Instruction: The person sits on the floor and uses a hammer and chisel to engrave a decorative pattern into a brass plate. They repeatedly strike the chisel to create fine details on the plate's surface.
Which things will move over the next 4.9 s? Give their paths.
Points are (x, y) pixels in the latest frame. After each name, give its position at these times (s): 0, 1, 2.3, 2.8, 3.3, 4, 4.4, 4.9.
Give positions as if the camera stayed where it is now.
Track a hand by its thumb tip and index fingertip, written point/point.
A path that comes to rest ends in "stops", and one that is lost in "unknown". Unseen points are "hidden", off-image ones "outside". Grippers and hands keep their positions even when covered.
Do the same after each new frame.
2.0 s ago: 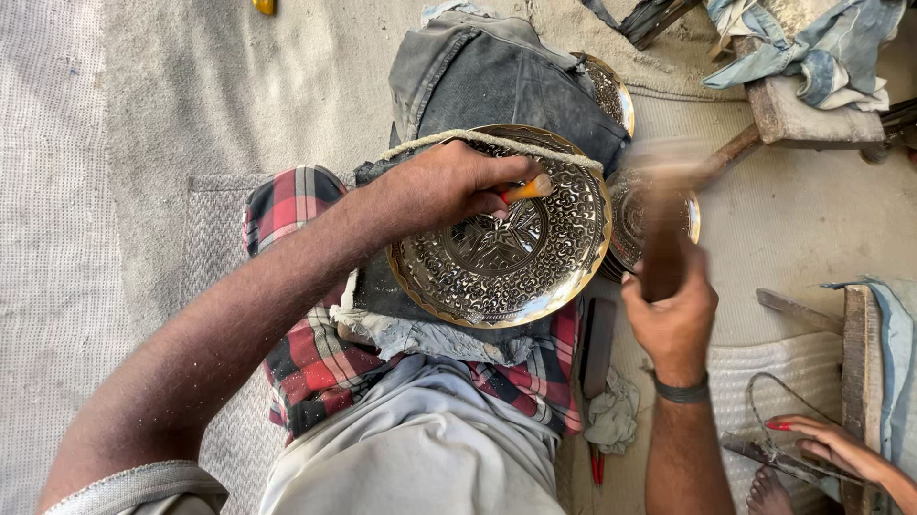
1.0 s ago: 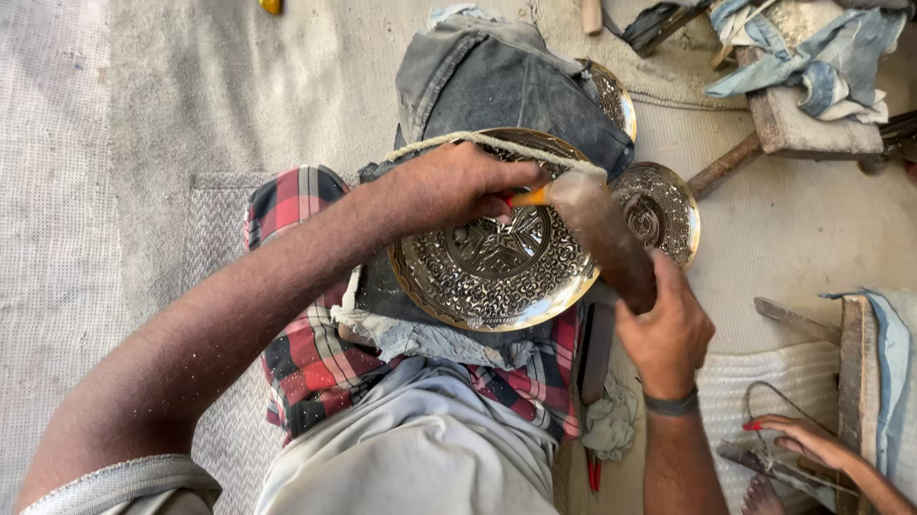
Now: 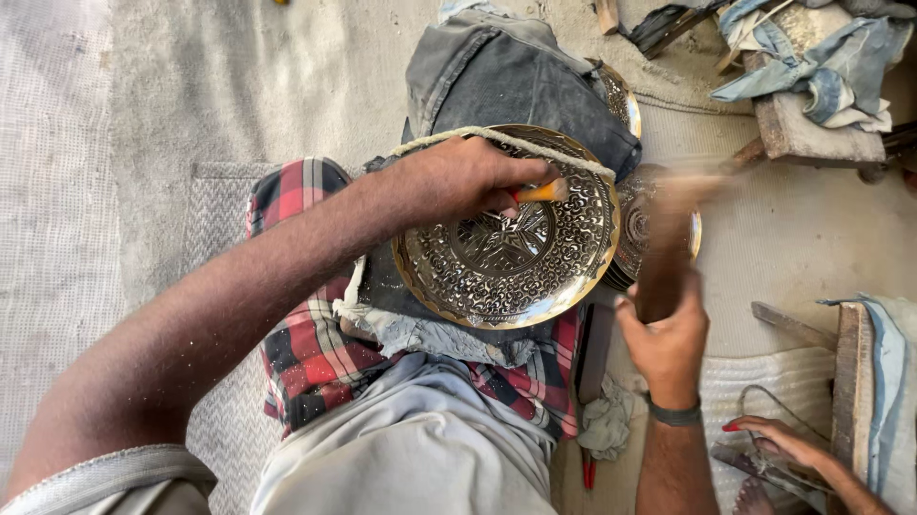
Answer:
wooden mallet bar: (663, 269) (618, 270) (611, 264) (611, 261) (619, 259) (619, 257) (671, 254) (609, 217)
orange and red chisel: (534, 195) (529, 201) (525, 193) (522, 192) (521, 190) (517, 188) (460, 119) (431, 174)
left hand: (522, 213)/(550, 179) (517, 213)/(552, 183) (509, 212)/(538, 179) (507, 210)/(536, 178) (507, 203)/(541, 173) (506, 208)/(537, 172) (473, 151)/(469, 110) (448, 187)/(411, 155)
right hand: (614, 299)/(656, 258) (613, 299)/(660, 263) (611, 293)/(654, 258) (610, 290)/(644, 259) (607, 293)/(637, 260) (617, 288)/(654, 251) (596, 282)/(634, 262) (610, 233)/(637, 178)

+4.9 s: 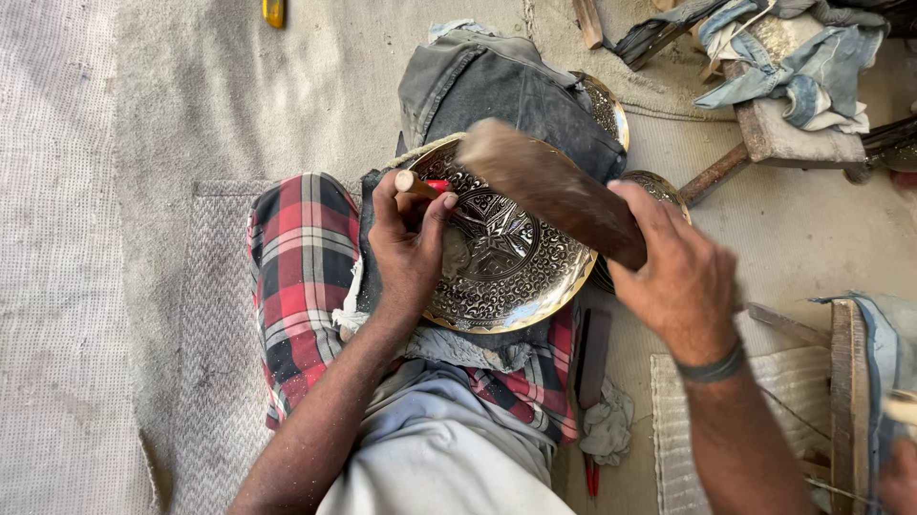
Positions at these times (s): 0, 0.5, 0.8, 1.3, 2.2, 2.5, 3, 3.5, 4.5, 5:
wooden mallet bar: (602, 222) (607, 153) (624, 164) (646, 226) (636, 199) (692, 121) (664, 182) (681, 189) (671, 160) (651, 180)
orange and red chisel: (430, 187) (435, 180) (457, 181) (494, 184) (464, 175) (464, 173) (478, 173) (476, 173) (480, 170) (486, 173)
left hand: (447, 199)/(410, 170) (453, 193)/(422, 177) (454, 195)/(420, 166) (492, 205)/(501, 161) (477, 193)/(454, 147) (476, 193)/(459, 146) (481, 195)/(475, 144) (483, 192)/(474, 141) (485, 197)/(481, 147) (488, 202)/(483, 151)
right hand: (604, 237)/(625, 183) (588, 142)/(557, 98) (596, 160)/(566, 109) (651, 255)/(670, 193) (649, 213)/(641, 153) (646, 178)/(671, 96) (661, 214)/(665, 131) (676, 182)/(678, 131) (652, 208)/(662, 138) (670, 212)/(665, 156)

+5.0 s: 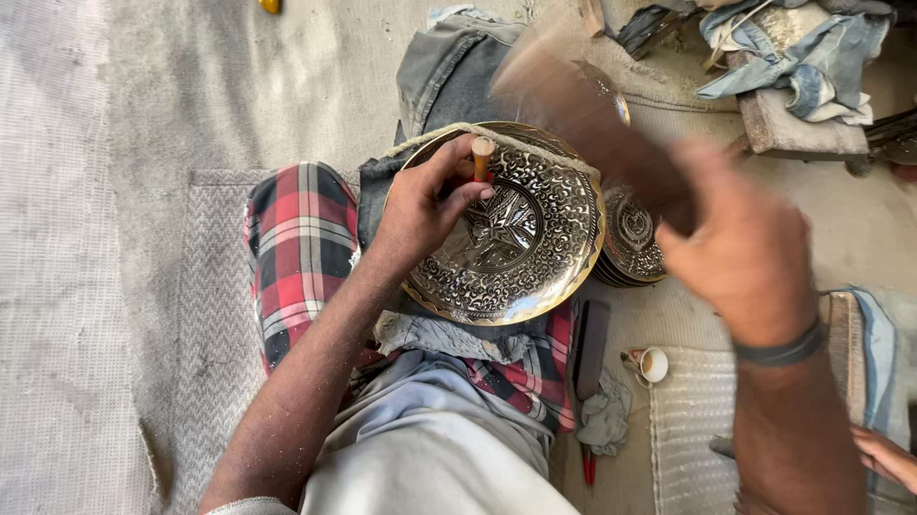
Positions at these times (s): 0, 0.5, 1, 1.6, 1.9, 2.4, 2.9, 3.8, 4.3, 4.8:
wooden mallet bar: (652, 175) (657, 171) (727, 161) hidden hidden hidden hidden hidden (714, 234) (667, 241)
orange and red chisel: (483, 167) (482, 171) (475, 180) (313, 189) (314, 189) (344, 74) (353, 123) (511, 203) (515, 194) (520, 192)
large engraved brass plate: (496, 225) (496, 225) (496, 225) (496, 225) (496, 225) (467, 225) (490, 229) stops
left hand: (486, 198)/(479, 145) (484, 200)/(480, 152) (485, 207)/(470, 154) (333, 199)/(304, 172) (319, 187)/(298, 174) (362, 73)/(323, 49) (360, 120)/(335, 105) (511, 226)/(515, 175) (513, 218)/(520, 164) (515, 219)/(525, 163)
right hand: (671, 208)/(667, 150) (661, 218)/(664, 153) (651, 216)/(686, 144) (563, 357)/(582, 347) (621, 263)/(622, 250) (544, 269)/(546, 278) (580, 245)/(586, 247) (553, 379)/(568, 367) (674, 276)/(719, 218) (657, 273)/(702, 198)

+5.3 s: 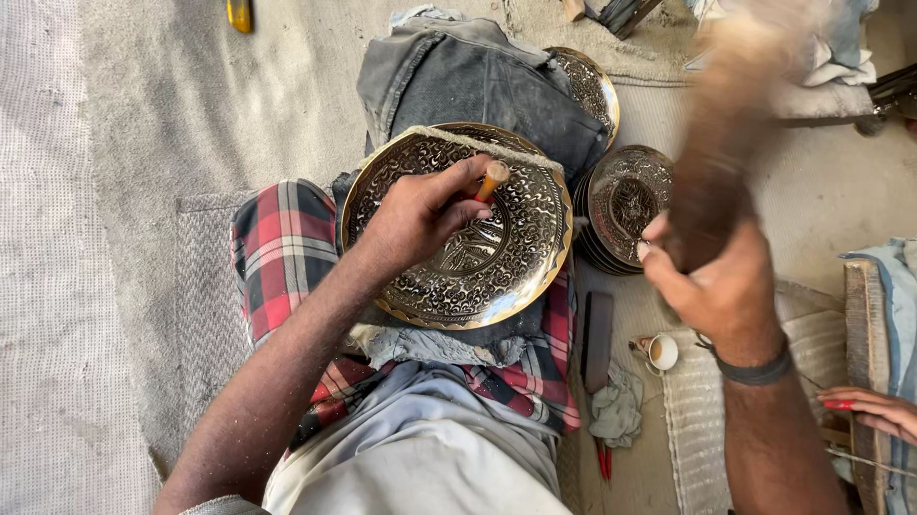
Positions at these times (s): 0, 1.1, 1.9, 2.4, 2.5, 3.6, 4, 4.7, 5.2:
wooden mallet bar: (709, 193) (633, 227) (631, 243) (643, 214) (720, 160) (604, 147) (621, 152) (627, 171) (628, 180)
orange and red chisel: (487, 187) (493, 195) (495, 197) (484, 183) (476, 172) (451, 172) (453, 162) (460, 165) (459, 177)
left hand: (488, 216)/(493, 162) (492, 220)/(500, 167) (492, 222)/(505, 175) (486, 209)/(483, 154) (482, 198)/(472, 145) (463, 184)/(440, 152) (466, 179)/(446, 147) (471, 183)/(451, 150) (477, 188)/(458, 147)
right hand: (656, 244)/(695, 177) (652, 262)/(674, 201) (644, 286)/(672, 219) (649, 243)/(681, 186) (659, 223)/(705, 170) (630, 176)/(610, 83) (672, 167)/(635, 108) (664, 200)/(647, 135) (651, 210)/(631, 126)

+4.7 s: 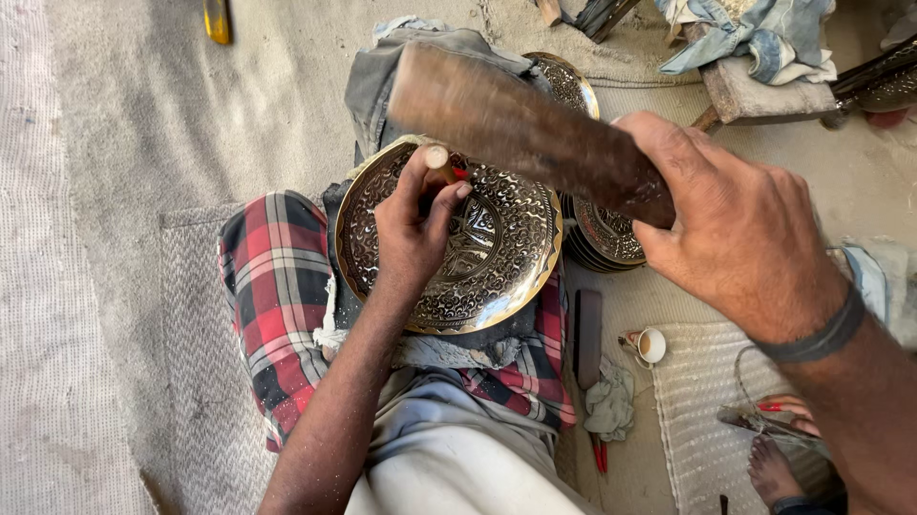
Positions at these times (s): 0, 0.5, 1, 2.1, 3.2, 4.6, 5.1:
wooden mallet bar: (616, 172) (618, 180) (654, 195) (630, 146) (609, 177) (649, 204) (623, 215)
orange and red chisel: (450, 170) (450, 182) (462, 179) (464, 174) (458, 192) (459, 199) (464, 202)
left hand: (462, 188)/(441, 156) (467, 193)/(447, 152) (470, 195)/(451, 151) (471, 197)/(458, 147) (471, 207)/(450, 162) (463, 208)/(451, 167) (474, 220)/(463, 176)
right hand: (653, 198)/(635, 137) (640, 209)/(619, 128) (654, 217)/(637, 139) (624, 216)/(620, 122) (608, 205)/(610, 124) (640, 208)/(632, 150) (639, 245)/(642, 173)

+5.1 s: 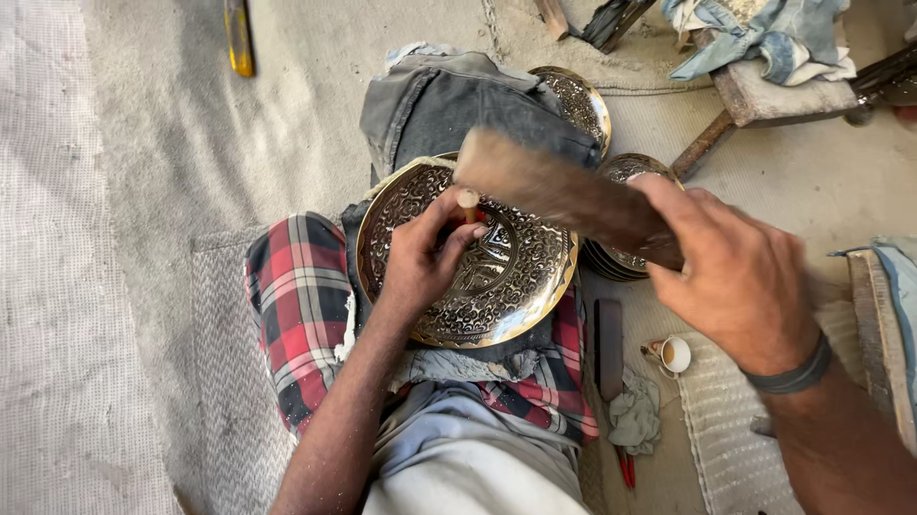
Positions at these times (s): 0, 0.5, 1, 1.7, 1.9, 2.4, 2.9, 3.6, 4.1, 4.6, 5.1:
wooden mallet bar: (630, 219) (641, 214) (623, 173) (747, 77) (603, 201) (612, 213) (675, 195) (641, 174) (626, 170) (694, 145) (712, 141)
orange and red chisel: (471, 212) (464, 198) (462, 192) (450, 224) (442, 201) (455, 197) (462, 196) (467, 184) stops
left hand: (481, 229)/(469, 186) (473, 215)/(457, 173) (471, 210)/(458, 174) (460, 248)/(448, 205) (460, 225)/(437, 176) (465, 216)/(448, 170) (469, 208)/(453, 164) (472, 210)/(458, 164) (474, 214)/(458, 164) (474, 217)/(461, 174) (476, 218)/(466, 168)
right hand: (649, 248)/(647, 177) (616, 269)/(657, 186) (639, 228)/(634, 164) (655, 194)/(678, 108) (605, 234)/(607, 162) (617, 236)/(630, 171) (666, 183)/(626, 128) (649, 218)/(661, 131) (648, 223)/(656, 143) (647, 197)/(667, 165) (639, 212)/(654, 170)

